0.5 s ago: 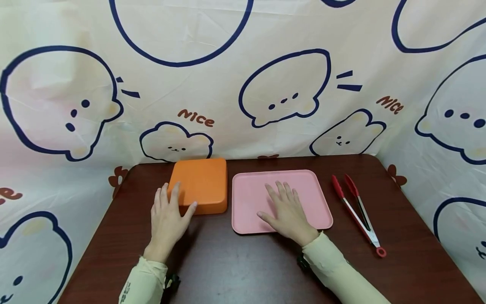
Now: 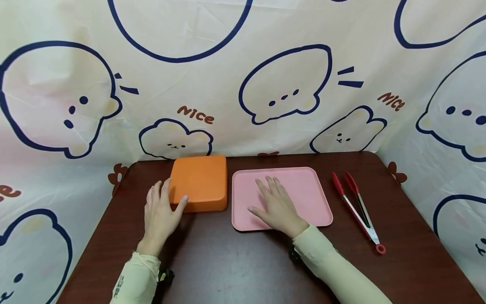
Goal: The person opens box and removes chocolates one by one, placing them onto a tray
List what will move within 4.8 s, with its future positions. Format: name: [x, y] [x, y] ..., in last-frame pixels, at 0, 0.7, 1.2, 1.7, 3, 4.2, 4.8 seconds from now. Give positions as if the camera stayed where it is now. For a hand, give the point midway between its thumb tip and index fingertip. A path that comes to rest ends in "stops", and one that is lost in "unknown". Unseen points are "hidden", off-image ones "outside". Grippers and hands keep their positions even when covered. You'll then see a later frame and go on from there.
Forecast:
right hand: [248, 193] [232, 190] [221, 191] [216, 190] [215, 192] [215, 193] [213, 195]

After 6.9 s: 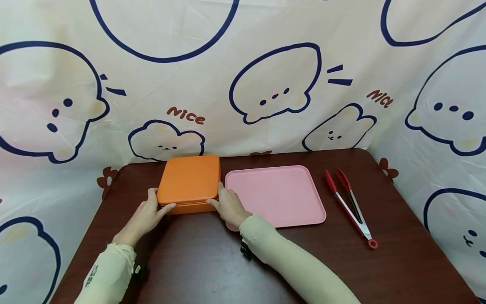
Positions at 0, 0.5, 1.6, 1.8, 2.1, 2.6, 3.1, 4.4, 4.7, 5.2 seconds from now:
orange box lid: [190, 179] [189, 179] [190, 172] [191, 168] [191, 170] [189, 174] [190, 181] [186, 219] [183, 228] [182, 242]
left hand: [162, 196] [162, 194] [160, 184] [161, 181] [161, 180] [155, 181] [152, 188] [149, 224] [146, 232] [144, 246]
right hand: [209, 191] [208, 191] [210, 180] [210, 178] [213, 179] [215, 181] [218, 190] [216, 222] [214, 231] [213, 244]

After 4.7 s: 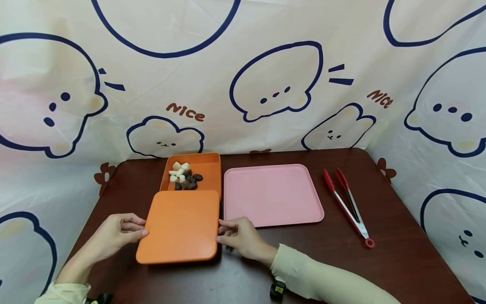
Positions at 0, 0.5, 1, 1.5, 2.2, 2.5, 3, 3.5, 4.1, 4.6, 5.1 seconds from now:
orange box lid: [181, 225] [180, 240] [185, 242] stops
left hand: [143, 229] [141, 243] [148, 245] [150, 248] [151, 246] [151, 244] [153, 227] [154, 215] [151, 201] [150, 188] [151, 181]
right hand: [212, 230] [211, 242] [213, 240] [212, 239] [210, 242] [212, 237] [220, 235] [234, 230] [254, 219] [278, 206] [300, 197]

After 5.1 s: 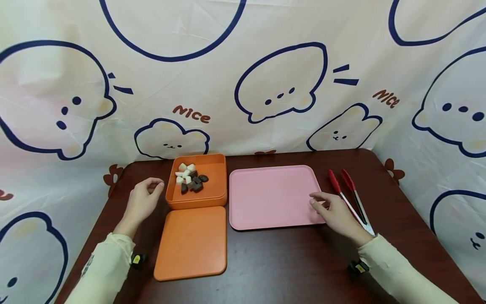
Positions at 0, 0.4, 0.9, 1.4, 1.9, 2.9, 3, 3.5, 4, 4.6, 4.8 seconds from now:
red-tipped metal tongs: [354, 205] [354, 205] [354, 205] [349, 203] [350, 204] [343, 187] [342, 186] [330, 187] [313, 182] [292, 181] [289, 181]
left hand: [158, 182] [159, 178] [165, 176] stops
right hand: [305, 198] [320, 193] [336, 192] [344, 201] [349, 206] [346, 193] [345, 192] [334, 196] [319, 191] [300, 191] [295, 191]

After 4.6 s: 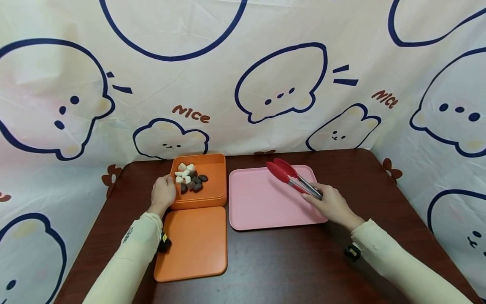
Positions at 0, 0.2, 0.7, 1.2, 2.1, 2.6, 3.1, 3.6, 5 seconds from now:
red-tipped metal tongs: [299, 182] [295, 182] [285, 180] [270, 177] [240, 178] [231, 183] [222, 185] stops
right hand: [300, 191] [295, 191] [284, 188] [269, 188] [242, 188] [233, 191] [225, 195] [222, 195] [224, 191]

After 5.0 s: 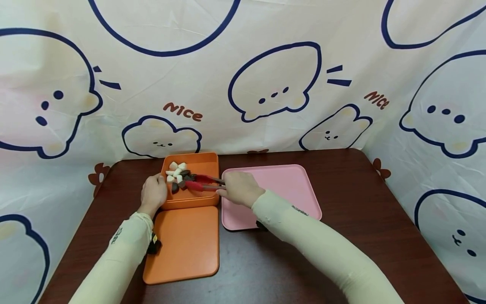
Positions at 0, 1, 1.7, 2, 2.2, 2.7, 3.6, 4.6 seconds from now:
red-tipped metal tongs: [213, 183] [232, 174] [253, 177] [259, 180] [263, 182] stops
dark chocolate piece: [190, 185] hidden hidden hidden hidden hidden [236, 182] [236, 182]
right hand: [217, 191] [234, 181] [258, 188] [266, 192] [270, 193] [270, 196] [268, 190] [267, 191]

